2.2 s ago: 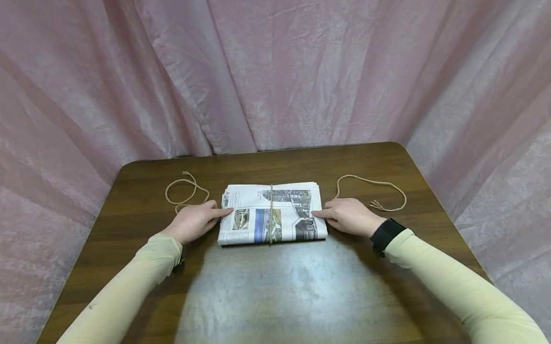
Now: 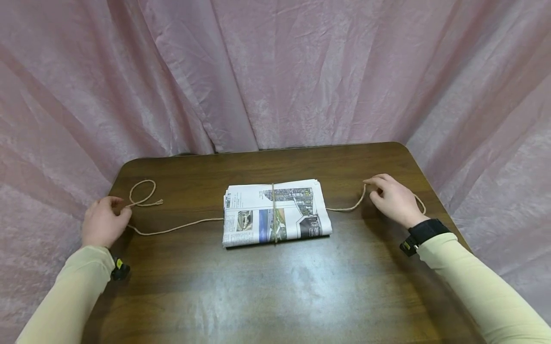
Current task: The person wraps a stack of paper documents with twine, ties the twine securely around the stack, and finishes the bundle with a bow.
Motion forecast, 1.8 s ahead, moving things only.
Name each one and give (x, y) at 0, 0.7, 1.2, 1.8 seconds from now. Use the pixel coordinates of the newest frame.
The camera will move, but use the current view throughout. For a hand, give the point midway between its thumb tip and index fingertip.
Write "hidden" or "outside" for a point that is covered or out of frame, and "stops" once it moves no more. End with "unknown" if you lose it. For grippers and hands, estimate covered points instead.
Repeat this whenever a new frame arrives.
tan twine: (275, 210) (274, 210) (275, 211) (258, 196)
left hand: (126, 204) (135, 206) (147, 170) (190, 134)
right hand: (365, 186) (360, 189) (353, 183) (328, 178)

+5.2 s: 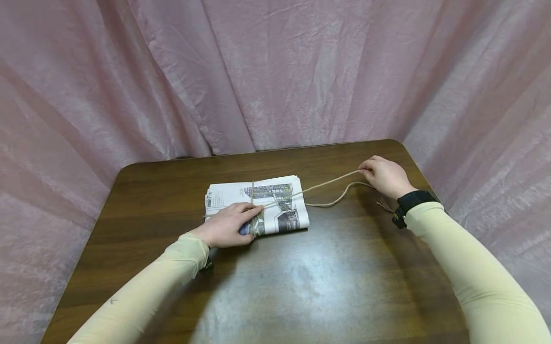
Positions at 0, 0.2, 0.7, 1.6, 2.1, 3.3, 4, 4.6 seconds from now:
left hand: (257, 221) (255, 223) (255, 222) (259, 216) (285, 230) (309, 259) (310, 260) unknown
right hand: (357, 172) (356, 172) (356, 174) (384, 179) (401, 202) (385, 195) (385, 181) unknown

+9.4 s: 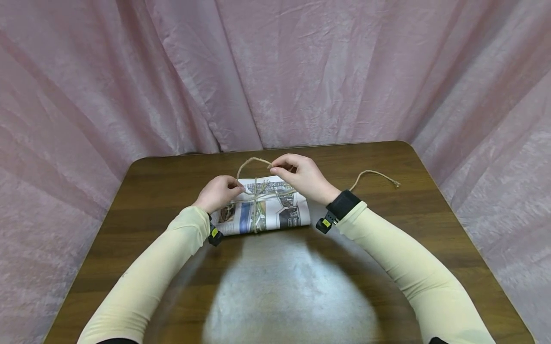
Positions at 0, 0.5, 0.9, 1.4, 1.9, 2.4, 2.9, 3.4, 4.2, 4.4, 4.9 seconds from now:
tan twine: (258, 189) (258, 188) (257, 189) (258, 191) (259, 193) (261, 195) (264, 195) (270, 191) stops
left hand: (241, 188) (221, 166) (216, 169) (228, 177) (241, 189) (245, 183) (257, 207) (263, 204) (263, 179) (269, 174) (266, 176)
right hand: (268, 169) (274, 169) (273, 170) (273, 171) (275, 171) (277, 169) (277, 168) (279, 168) (285, 177) (278, 182) (271, 187)

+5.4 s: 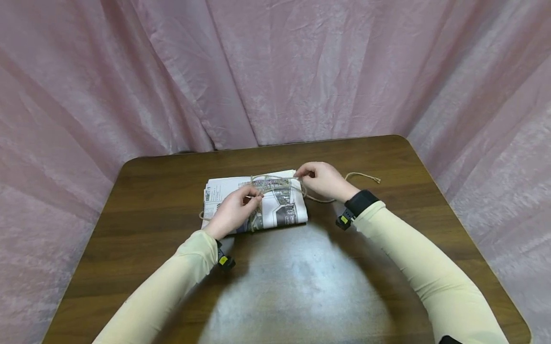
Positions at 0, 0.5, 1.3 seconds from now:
tan twine: (264, 192) (261, 196) (253, 200)
left hand: (260, 197) (262, 206) (265, 234)
right hand: (295, 181) (308, 184) (285, 177)

